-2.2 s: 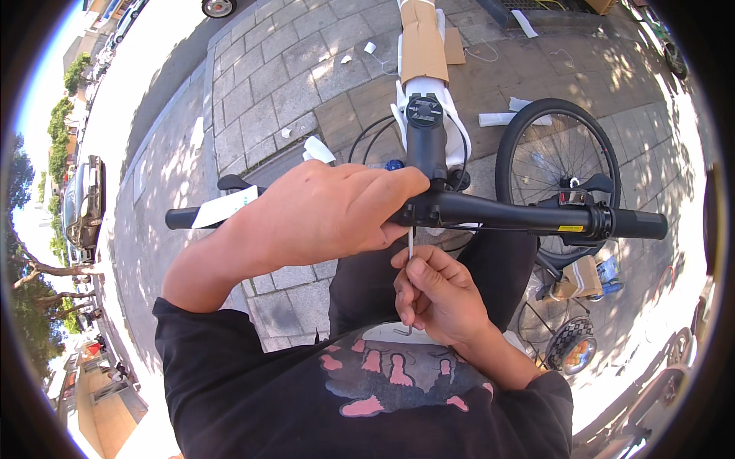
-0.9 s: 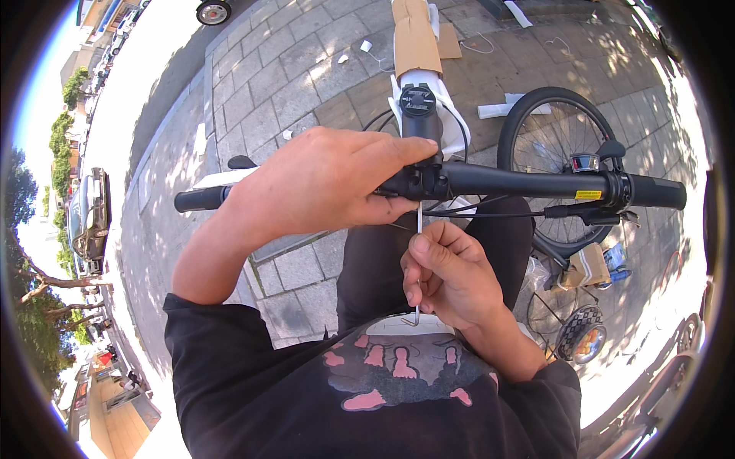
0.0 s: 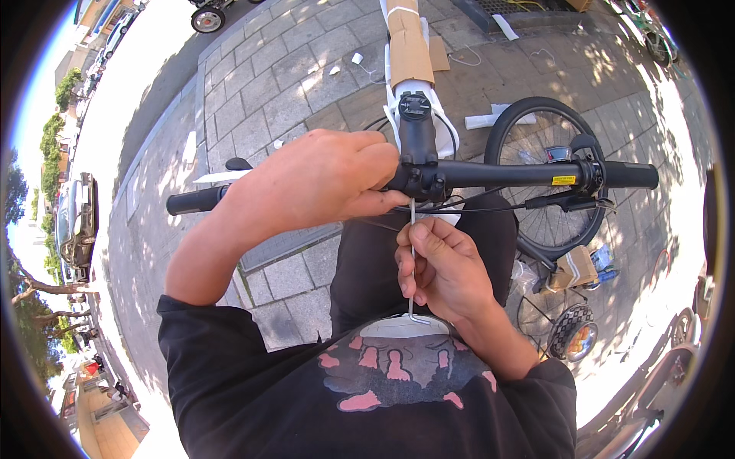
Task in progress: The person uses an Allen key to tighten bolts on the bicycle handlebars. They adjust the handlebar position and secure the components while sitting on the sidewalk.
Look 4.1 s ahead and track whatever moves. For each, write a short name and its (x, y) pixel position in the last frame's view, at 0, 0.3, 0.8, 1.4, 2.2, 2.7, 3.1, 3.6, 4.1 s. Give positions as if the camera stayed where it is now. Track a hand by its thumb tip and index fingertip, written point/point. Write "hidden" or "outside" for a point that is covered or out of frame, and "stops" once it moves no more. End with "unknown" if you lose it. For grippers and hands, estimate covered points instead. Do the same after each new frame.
silver Allen key: (412, 257) (419, 255) (416, 256) (417, 256) (402, 255) (389, 254) (354, 256) (343, 264) (310, 255)
bicycle with black handlebar: (424, 179) (423, 178) (422, 178) (423, 178) (415, 169) (395, 161) (348, 150) (324, 160) (307, 139)
left hand: (394, 205)/(360, 182) (394, 202)/(363, 182) (393, 202)/(361, 185) (390, 202)/(385, 170) (379, 197)/(393, 181) (363, 187)/(377, 167) (327, 178)/(332, 155) (308, 182)/(319, 167) (292, 162)/(290, 153)
right hand: (419, 224)/(406, 238) (422, 223)/(404, 237) (417, 225)/(401, 238) (417, 215)/(401, 229) (407, 211)/(386, 223) (393, 211)/(385, 222) (371, 207)/(347, 220) (357, 214)/(340, 226) (332, 197)/(313, 210)

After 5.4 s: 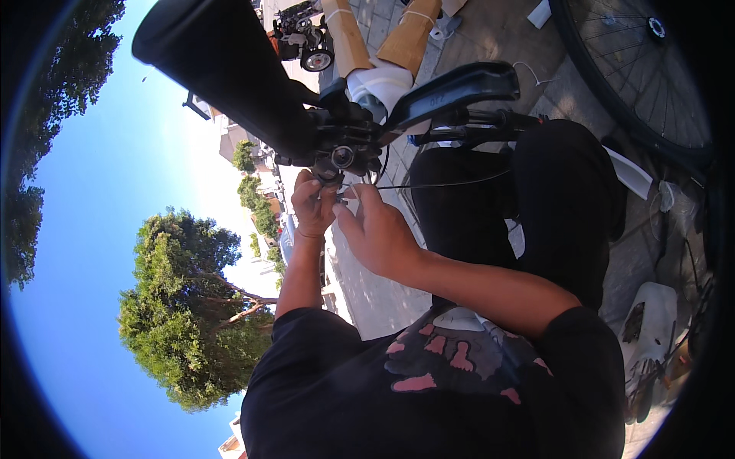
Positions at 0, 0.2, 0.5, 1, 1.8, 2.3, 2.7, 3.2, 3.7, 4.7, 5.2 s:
silver Allen key: (354, 194) (357, 181) (355, 181) (354, 178) (454, 203) (481, 243) (435, 202) (418, 178) (404, 178) (407, 182) (395, 188)
bicycle with black handlebar: (327, 170) (328, 168) (330, 173) (333, 171) (361, 147) (370, 144) (366, 144) (361, 147) stops
left hand: (331, 181)/(314, 181) (330, 182)/(315, 182) (334, 185)/(321, 182) (336, 185)/(321, 184) (364, 173)/(351, 164) (374, 165)/(362, 155) (375, 163)/(362, 153) (371, 166)/(360, 152) stops
right hand: (343, 210)/(351, 198) (347, 190)/(350, 182) (347, 190)/(348, 181) (348, 185)/(351, 181) (438, 214)/(450, 209) (479, 262)/(493, 254) (438, 226)/(449, 209) (418, 199)/(434, 184) (405, 186)/(408, 189) (405, 185)/(413, 194) (398, 188)/(394, 190)

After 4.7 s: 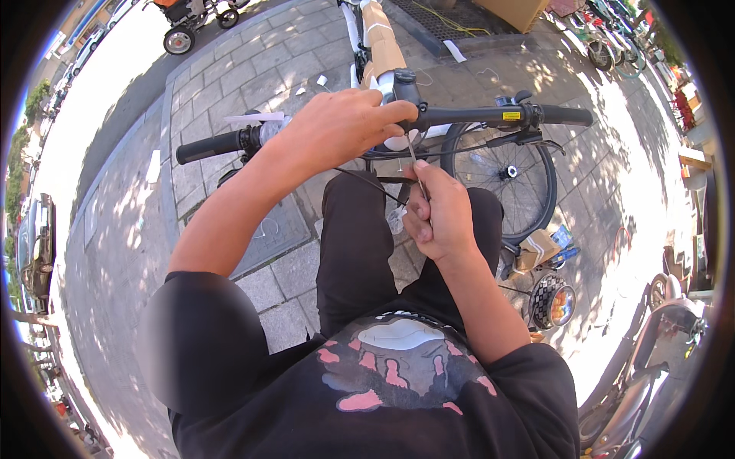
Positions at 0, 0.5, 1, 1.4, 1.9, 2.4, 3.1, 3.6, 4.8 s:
silver Allen key: (417, 170) (409, 168) (413, 180) (415, 168) (416, 173) (413, 170) (409, 172) (417, 188) (411, 58)
left hand: (397, 134)/(401, 118) (398, 135)/(404, 117) (399, 132)/(403, 113) (399, 132)/(402, 112) (398, 130)/(402, 112) (397, 131)/(401, 113) (391, 133)/(367, 107) (387, 138)/(355, 116) (375, 152)/(344, 151)
right hand: (418, 171)/(403, 183) (416, 169)/(401, 170) (411, 166)/(405, 176) (417, 165)/(405, 171) (415, 161)/(407, 175) (420, 157)/(401, 166) (418, 172)/(403, 176) (421, 186)/(407, 193) (441, 78)/(446, 73)

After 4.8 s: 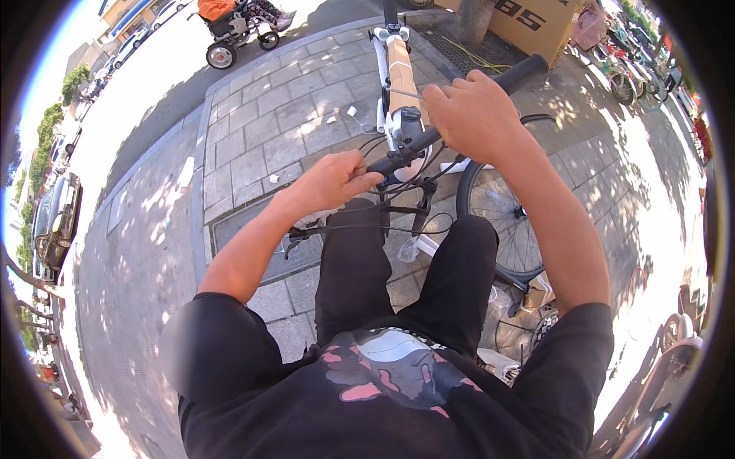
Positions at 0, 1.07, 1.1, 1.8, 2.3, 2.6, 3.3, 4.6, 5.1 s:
silver Allen key: (413, 95) (505, 108) (507, 109) (507, 116) (481, 117) (439, 115) (455, 157) (446, 144) (453, 189)
bicycle with black handlebar: (403, 155) (423, 157) (419, 157) (414, 157) (407, 152) (407, 152) (406, 151) (412, 147) (410, 146)
left hand: (380, 180)/(353, 177) (469, 110)/(444, 118) (465, 110)/(439, 118) (431, 85)/(427, 114) (412, 104)/(424, 124) (418, 103)/(429, 123) (407, 184)/(414, 132) (419, 171)/(423, 139) (419, 169)/(423, 139)
right hand: (440, 114)/(445, 109) (501, 119)/(510, 129) (505, 119)/(513, 130) (506, 128)/(513, 135) (466, 129)/(470, 114) (425, 133)/(429, 116) (438, 170)/(441, 168) (427, 156)/(439, 165) (456, 197)/(445, 200)

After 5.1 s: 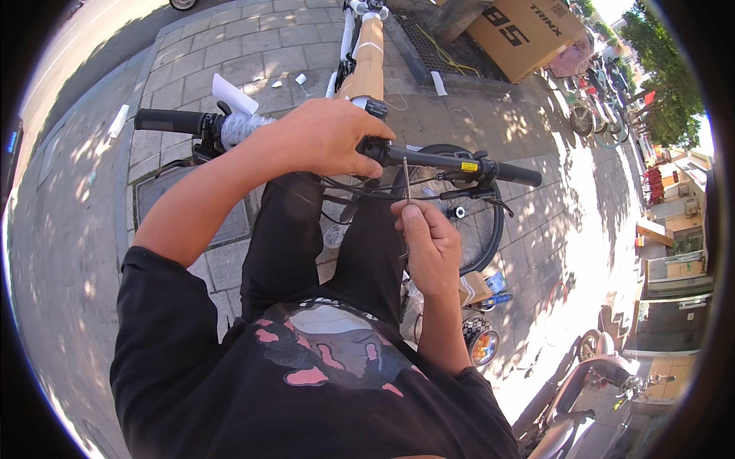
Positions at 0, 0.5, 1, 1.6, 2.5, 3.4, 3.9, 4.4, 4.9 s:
silver Allen key: (408, 200) (395, 213) (394, 208) (391, 213) (392, 217) (403, 216) (397, 220) stops
right hand: (410, 209)/(396, 208) (400, 205)/(379, 213) (400, 200)/(381, 211) (402, 196)/(386, 206) (402, 197)/(382, 201) (408, 188)/(388, 189) (406, 190)/(384, 189) (401, 190)/(381, 191) (401, 186)/(385, 190)

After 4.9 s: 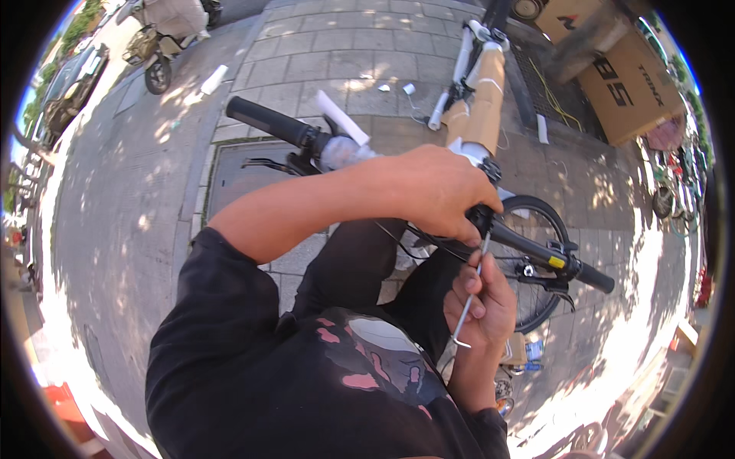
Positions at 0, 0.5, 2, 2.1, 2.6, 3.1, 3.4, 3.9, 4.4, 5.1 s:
silver Allen key: (473, 289) (476, 276) (496, 287) (488, 281) (485, 266) (486, 258) (477, 263) (484, 292) (483, 288) (401, 126)
bicycle with black handlebar: (481, 218) (485, 210) (503, 198) (493, 201) (483, 194) (483, 185) (485, 184) (490, 201) (479, 191) (444, 160)
left hand: (470, 239)/(489, 209) (473, 238)/(494, 206) (503, 237)/(514, 202) (489, 232)/(500, 198) (481, 235)/(492, 201) (481, 222)/(495, 190) (482, 220)/(497, 190) (486, 238)/(500, 202) (467, 196)/(498, 205) (442, 138)/(452, 122)
right hand: (492, 258)/(477, 258) (498, 239)/(482, 240) (470, 300)/(472, 290) (464, 302)/(472, 284) (479, 308)/(472, 285) (474, 290)/(484, 254) (465, 302)/(452, 265) (460, 300)/(480, 286) (431, 321)/(454, 325) (485, 412)/(492, 403)

